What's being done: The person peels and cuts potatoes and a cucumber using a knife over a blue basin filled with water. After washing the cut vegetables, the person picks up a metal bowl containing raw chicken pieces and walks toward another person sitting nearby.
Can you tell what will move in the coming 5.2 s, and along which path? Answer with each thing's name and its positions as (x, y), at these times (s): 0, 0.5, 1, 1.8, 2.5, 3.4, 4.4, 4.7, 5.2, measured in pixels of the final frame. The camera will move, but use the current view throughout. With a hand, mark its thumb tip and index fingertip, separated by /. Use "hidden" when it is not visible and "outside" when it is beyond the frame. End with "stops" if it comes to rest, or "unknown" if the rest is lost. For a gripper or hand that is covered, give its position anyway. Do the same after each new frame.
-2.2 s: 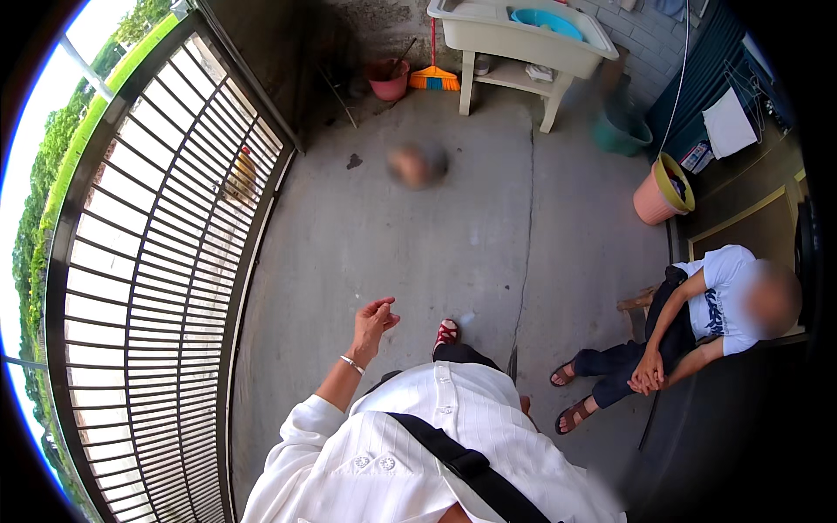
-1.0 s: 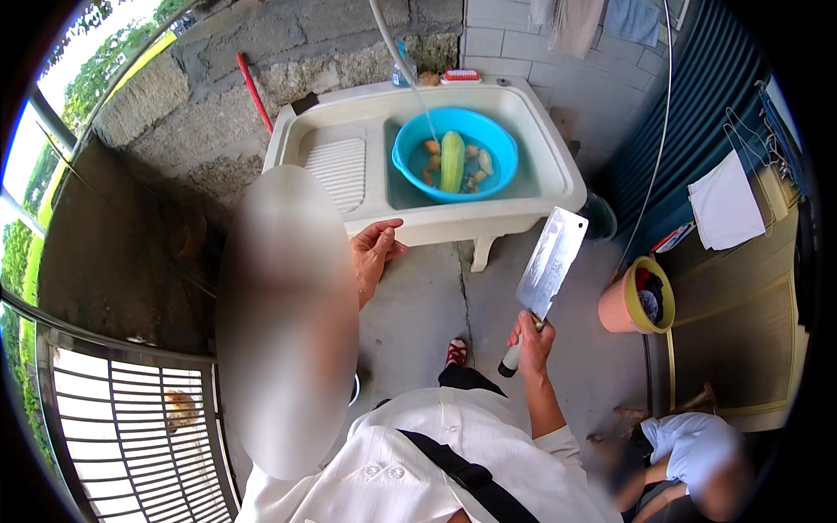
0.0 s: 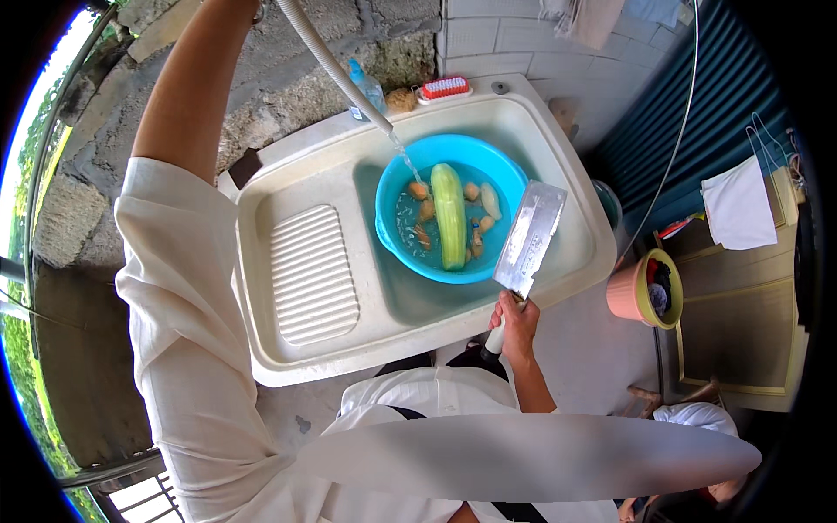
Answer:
steel cleaver: (526, 246) (552, 208) (548, 177) (531, 149) (462, 166) (455, 165) (463, 159) (463, 159) (454, 164)
slender peeled orange potato: (422, 237) (422, 237) (422, 237) (429, 237) (438, 208) (438, 218) hidden hidden hidden
right hand: (505, 290)/(503, 299) (536, 250)/(534, 259) (541, 215)/(540, 222) (528, 180)/(528, 187) (489, 201)/(495, 199) (483, 195)/(490, 196) stops

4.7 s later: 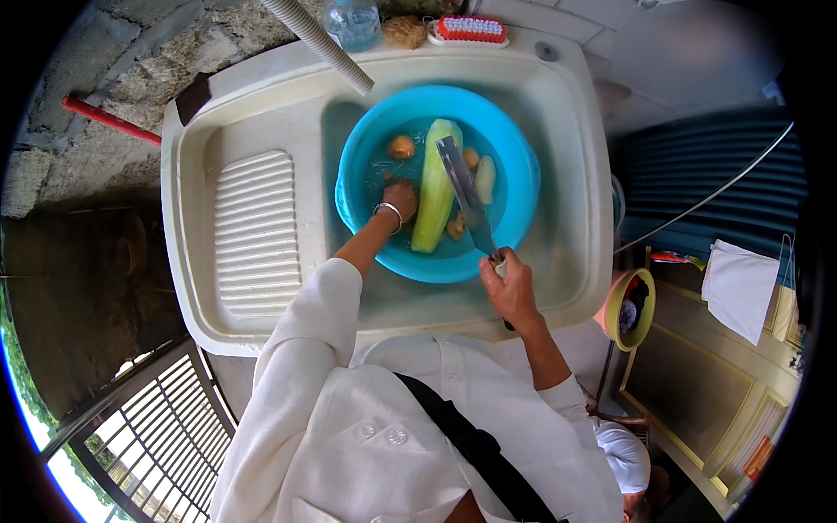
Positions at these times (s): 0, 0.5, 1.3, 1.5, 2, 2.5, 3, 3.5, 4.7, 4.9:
steel cleaver: (466, 195) (448, 201) (450, 210) (440, 204) (455, 200) (428, 216) (434, 199) (419, 214) (457, 177) (455, 183)
oval peeled orange potato: (398, 187) (419, 193) (414, 194) (415, 197) (417, 205) (409, 199) (403, 194) (410, 197) hidden hidden
large peeled orange potato: (402, 146) (402, 146) (402, 146) (402, 146) (402, 146) (402, 146) (402, 146) (402, 146) (406, 159) (410, 164)
left hand: (412, 198)/(412, 183) (426, 218)/(437, 177) (426, 216)/(428, 181) (426, 223)/(430, 187) (431, 224)/(434, 195) (414, 224)/(430, 182) (411, 218)/(414, 179) (416, 225)/(419, 189) (420, 163)/(411, 148) (407, 150)/(411, 145)
right hand: (482, 261)/(492, 261) (475, 268)/(484, 266) (475, 267)/(486, 265) (474, 275)/(485, 272) (476, 259)/(489, 261) (465, 274)/(477, 271) (462, 257)/(476, 256) (458, 271)/(471, 269) (474, 239)/(484, 241) (472, 247)/(483, 249)

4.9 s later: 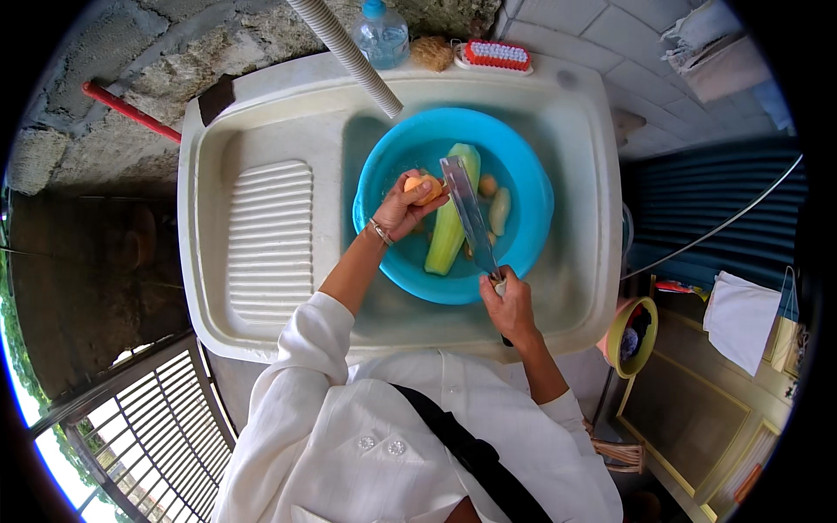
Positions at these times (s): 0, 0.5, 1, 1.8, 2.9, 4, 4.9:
steel cleaver: (468, 214) (463, 230) (468, 226) (451, 240) (420, 236) (411, 248) (394, 269)
large peeled orange potato: (422, 188) (418, 215) (426, 230) (413, 237) (382, 229) (382, 235) (371, 258)
left hand: (424, 179)/(427, 173) (409, 211)/(429, 194) (418, 214)/(429, 210) (397, 213)/(417, 209) (352, 211)/(384, 209) (355, 214)/(386, 214) (349, 239)/(369, 240)
right hand: (482, 279)/(491, 280) (480, 309)/(491, 306) (481, 286)/(495, 287) (470, 283)/(483, 281) (447, 302)/(460, 297) (443, 308)/(456, 303) (413, 329)/(426, 328)

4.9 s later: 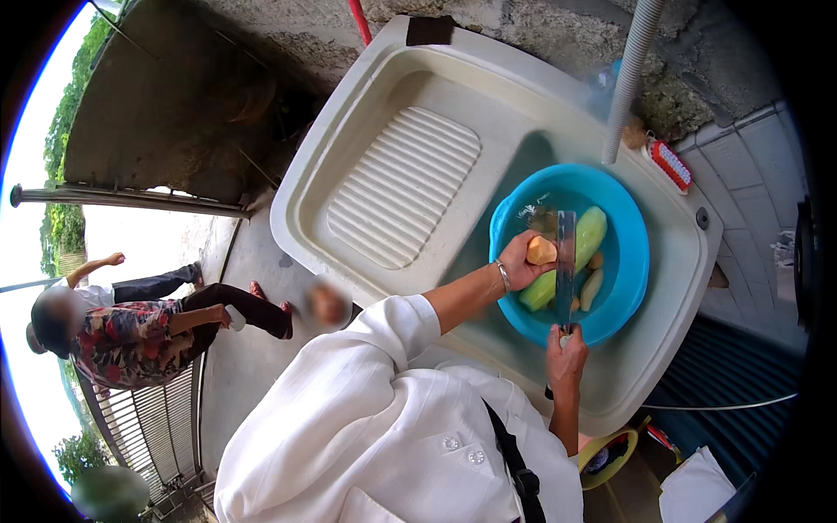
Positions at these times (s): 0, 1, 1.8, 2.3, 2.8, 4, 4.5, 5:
steel cleaver: (565, 268) (582, 264) (581, 261) (571, 267) (627, 266) (652, 297) (644, 285) (601, 267)
large peeled orange potato: (541, 250) (554, 245) (565, 247) (560, 249) hidden hidden hidden hidden
small peeled orange potato: hidden hidden hidden hidden hidden (577, 298) (609, 274) (604, 250)
left hand: (535, 225)/(550, 236) (551, 219)/(561, 232) (558, 216)/(577, 233) (557, 227)/(570, 232) (572, 237)/(575, 220) (572, 308)/(576, 300) (611, 262)/(614, 268) (604, 231)/(617, 234)
right hand: (553, 324)/(559, 329) (576, 318)/(584, 320) (577, 319)/(582, 324) (571, 321)/(578, 325) (613, 312)/(614, 318) (635, 340)/(634, 346) (629, 333)/(628, 338) (599, 323)/(602, 325)

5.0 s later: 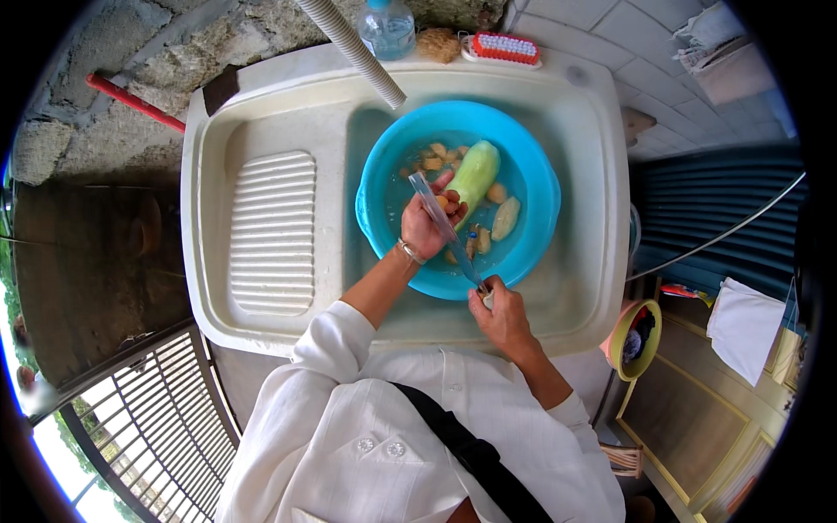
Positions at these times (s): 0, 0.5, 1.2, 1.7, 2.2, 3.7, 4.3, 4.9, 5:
steel cleaver: (445, 229) (452, 233) (439, 217) (435, 227) (442, 203) (501, 201) (475, 247) (466, 202) (455, 210)
small peeled orange potato: (443, 204) (428, 201) (420, 201) (418, 199) (425, 193) hidden hidden hidden hidden
small peeled orange potato: (452, 255) (452, 255) (452, 255) (452, 255) (452, 255) (457, 218) (443, 210) (426, 203) (420, 201)
left hand: (430, 186)/(451, 176) (420, 187)/(423, 175) (392, 181)/(431, 186) (397, 187)/(417, 191) (407, 175)/(429, 174) (464, 228)/(471, 214) (452, 230)/(460, 198) (418, 185)/(439, 180) (402, 182)/(436, 185)
right hand: (471, 292)/(483, 288) (470, 276)/(483, 274) (464, 277)/(476, 276) (458, 280)/(472, 278) (467, 265)/(477, 264) (514, 266)/(522, 267) (488, 284)/(501, 283) (487, 263)/(497, 263) (480, 272)/(491, 271)

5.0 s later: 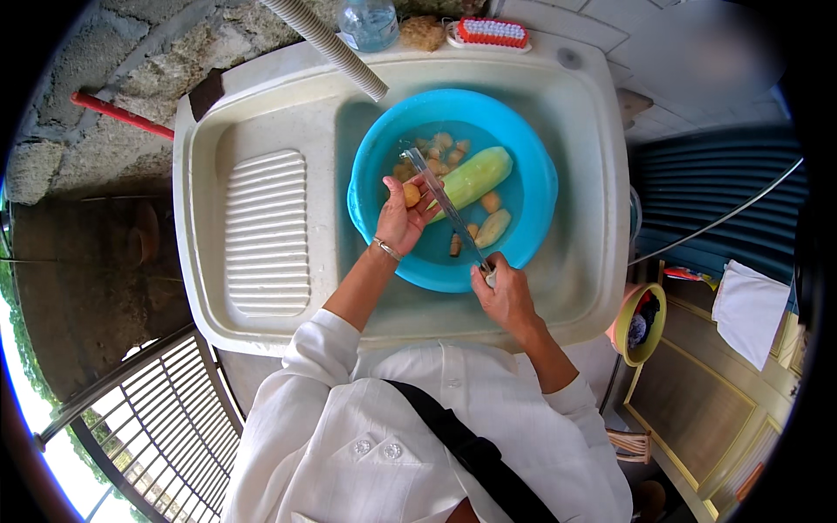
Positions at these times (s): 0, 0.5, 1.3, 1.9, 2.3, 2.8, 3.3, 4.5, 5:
steel cleaver: (445, 204) (434, 219) (502, 188) (481, 201) (462, 209) (452, 198) (444, 223) (430, 213) (464, 194)
oblong peeled orange potato: (472, 233) (472, 233) (469, 223) (456, 203) (439, 198) (418, 196) (423, 201) (412, 210) (432, 199)
left hand: (388, 176)/(425, 178) (388, 179)/(421, 185) (467, 237)/(475, 228) (453, 198)/(468, 183) (440, 208)/(456, 180) (397, 174)/(431, 175) (403, 180)/(426, 182) (393, 185)/(421, 191) (420, 174)/(420, 162)
right hand: (473, 268)/(485, 267) (465, 278)/(477, 275) (513, 251)/(522, 253) (503, 269)/(513, 271) (496, 275)/(508, 275) (483, 262)/(495, 259) (474, 268)/(488, 265) (470, 279)/(482, 277) (476, 240)/(490, 242)

